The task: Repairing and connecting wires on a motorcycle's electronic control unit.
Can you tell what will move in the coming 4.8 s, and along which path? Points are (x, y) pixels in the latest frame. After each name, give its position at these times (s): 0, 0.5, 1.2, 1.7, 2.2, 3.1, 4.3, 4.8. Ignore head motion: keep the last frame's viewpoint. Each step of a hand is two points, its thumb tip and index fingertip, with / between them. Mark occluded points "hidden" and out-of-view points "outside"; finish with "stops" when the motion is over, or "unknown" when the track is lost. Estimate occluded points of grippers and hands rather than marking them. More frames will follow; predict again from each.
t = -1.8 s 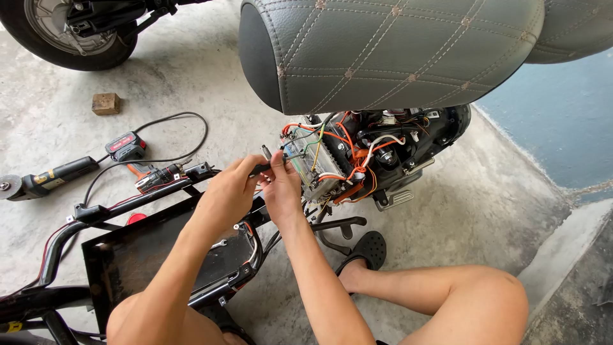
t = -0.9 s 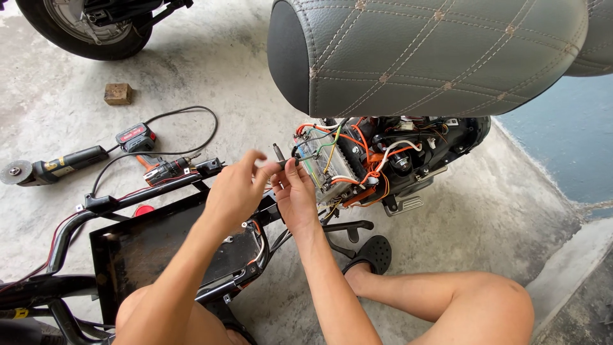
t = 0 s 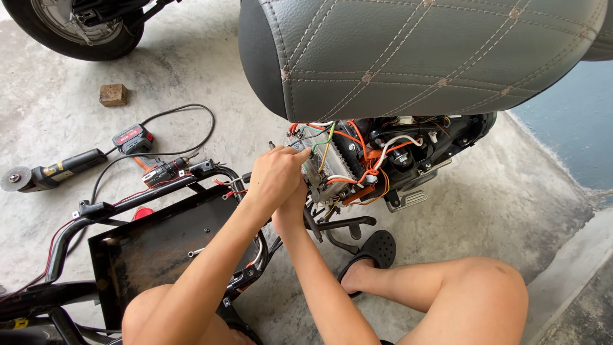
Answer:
black-handled screwdriver: hidden hidden hidden hidden (267, 155) (283, 135) (285, 138) (277, 137)
left hand: (296, 163)/(308, 150) (291, 164)/(301, 153) (229, 201)/(242, 197) (206, 230)/(215, 224) (264, 170)/(259, 167) (283, 142)/(281, 137) (282, 139)/(268, 150) (269, 137)/(257, 149)
right hand: (292, 166)/(282, 159) (270, 226)/(273, 221) (407, 220)/(420, 207) (439, 239)/(450, 226) (296, 237)/(297, 221) (275, 213)/(277, 207) (285, 227)/(290, 218) (289, 242)/(292, 229)

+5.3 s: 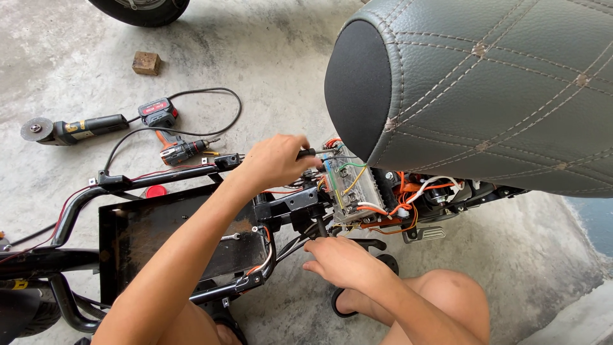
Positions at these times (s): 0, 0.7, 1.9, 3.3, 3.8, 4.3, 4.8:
left hand: (309, 153)/(294, 161) (317, 150)/(292, 157) (323, 159)/(304, 150) (256, 145)/(262, 146) (265, 155)/(268, 153) (277, 156)/(280, 151) (312, 151)/(305, 144)
right hand: (306, 268)/(309, 252) (312, 272)/(318, 258) (319, 235)/(334, 192) unknown

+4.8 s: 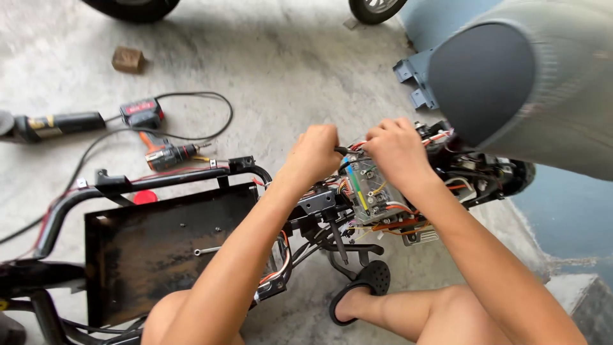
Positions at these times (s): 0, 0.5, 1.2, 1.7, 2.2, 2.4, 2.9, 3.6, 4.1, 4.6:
black-handled screwdriver: (342, 151) (356, 155) (356, 166) (359, 154) (216, 171) (190, 182) (225, 175) (300, 163) (339, 170) (340, 172)
left hand: (340, 153)/(331, 147) (358, 159)/(341, 155) (361, 159)/(338, 165) (356, 152)/(340, 152) (202, 173)/(184, 171) (174, 180)/(156, 182) (215, 176)/(200, 185) (317, 174)/(310, 173) (346, 172)/(341, 168) (333, 174)/(337, 167)
right hand: (372, 152)/(371, 148) (375, 158)/(379, 158) (377, 163)/(378, 159) (376, 163)/(376, 155) (251, 229)/(251, 221) (221, 244)/(223, 238) (219, 259)/(225, 245) (408, 216)/(401, 212) (403, 179)/(402, 165) (398, 184)/(397, 164)

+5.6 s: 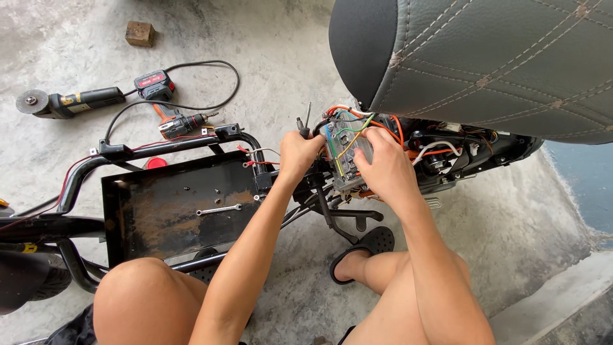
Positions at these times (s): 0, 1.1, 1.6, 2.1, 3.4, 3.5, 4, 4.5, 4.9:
black-handled screwdriver: (305, 127) (305, 122) (307, 122) (307, 124) (338, 119) (367, 127) (342, 130) (313, 133) (285, 136)
green, yellow and blue wire bundle: (362, 126) (362, 126) (362, 126) (362, 126) (362, 126) (378, 125) (356, 123) (335, 120) (321, 119)
left hand: (320, 138)/(314, 148) (322, 133)/(314, 145) (322, 133)/(312, 147) (323, 134)/(314, 147) (349, 125)/(340, 111) (375, 129)/(368, 111) (353, 79)/(349, 71) (342, 92)/(347, 71) (283, 143)/(263, 147)
right hand: (356, 150)/(362, 138) (351, 153)/(356, 146) (352, 154)/(355, 146) (353, 154)/(356, 148) (354, 161)/(359, 149) (355, 162)/(360, 149) (355, 161)/(359, 146) (345, 173)/(355, 147) (287, 226)/(284, 207)

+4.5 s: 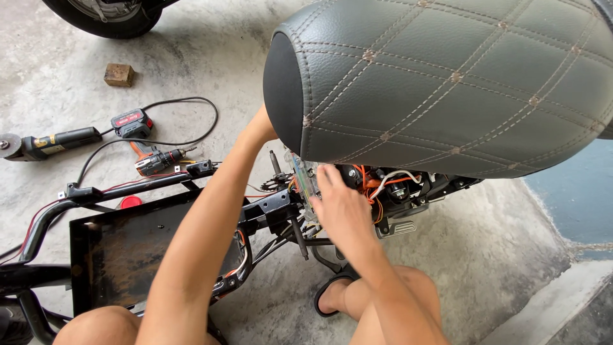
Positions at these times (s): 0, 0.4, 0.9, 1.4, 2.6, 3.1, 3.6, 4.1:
black-handled screwdriver: (260, 168) (230, 174) (187, 236) (128, 268) (142, 276) (142, 276) hidden hidden
green, yellow and blue wire bundle: (297, 149) (280, 149) (280, 149) (280, 149) (280, 149) hidden hidden hidden
left hand: (308, 119)/(311, 100) (246, 174)/(228, 179) (182, 240)/(165, 238) (116, 282)/(111, 269) (137, 262)/(126, 258) (247, 175)/(244, 166) (360, 143)/(366, 136) (359, 139)/(371, 134)
right hand: (310, 198)/(319, 172) (252, 256)/(249, 237) (311, 277)/(314, 267) (401, 222)/(397, 214) (383, 179)/(380, 181) (465, 173)/(427, 191) (467, 175)/(428, 192) (423, 181)/(409, 189)

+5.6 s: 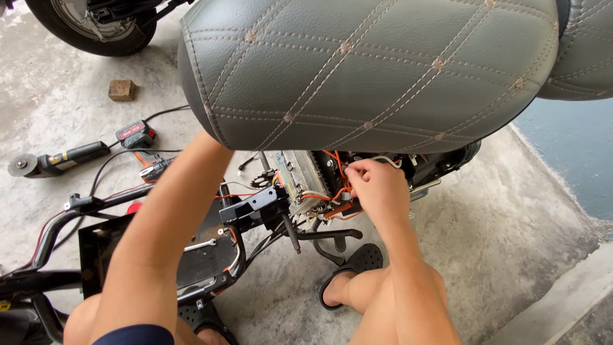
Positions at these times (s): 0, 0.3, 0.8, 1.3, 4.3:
orange wire: (334, 158) (318, 153) (318, 153) (321, 164) (327, 148)
white and orange wire pair: (382, 159) (362, 165) (364, 165) (359, 166) hidden
left hand: (265, 144)/(265, 140) (266, 132)/(266, 127) (289, 102)/(289, 98) (299, 156)/(312, 148) unknown
right hand: (349, 169)/(350, 168) (361, 165)/(361, 168) (386, 168)/(382, 168) (372, 166)/(370, 164) (338, 165)/(343, 163)

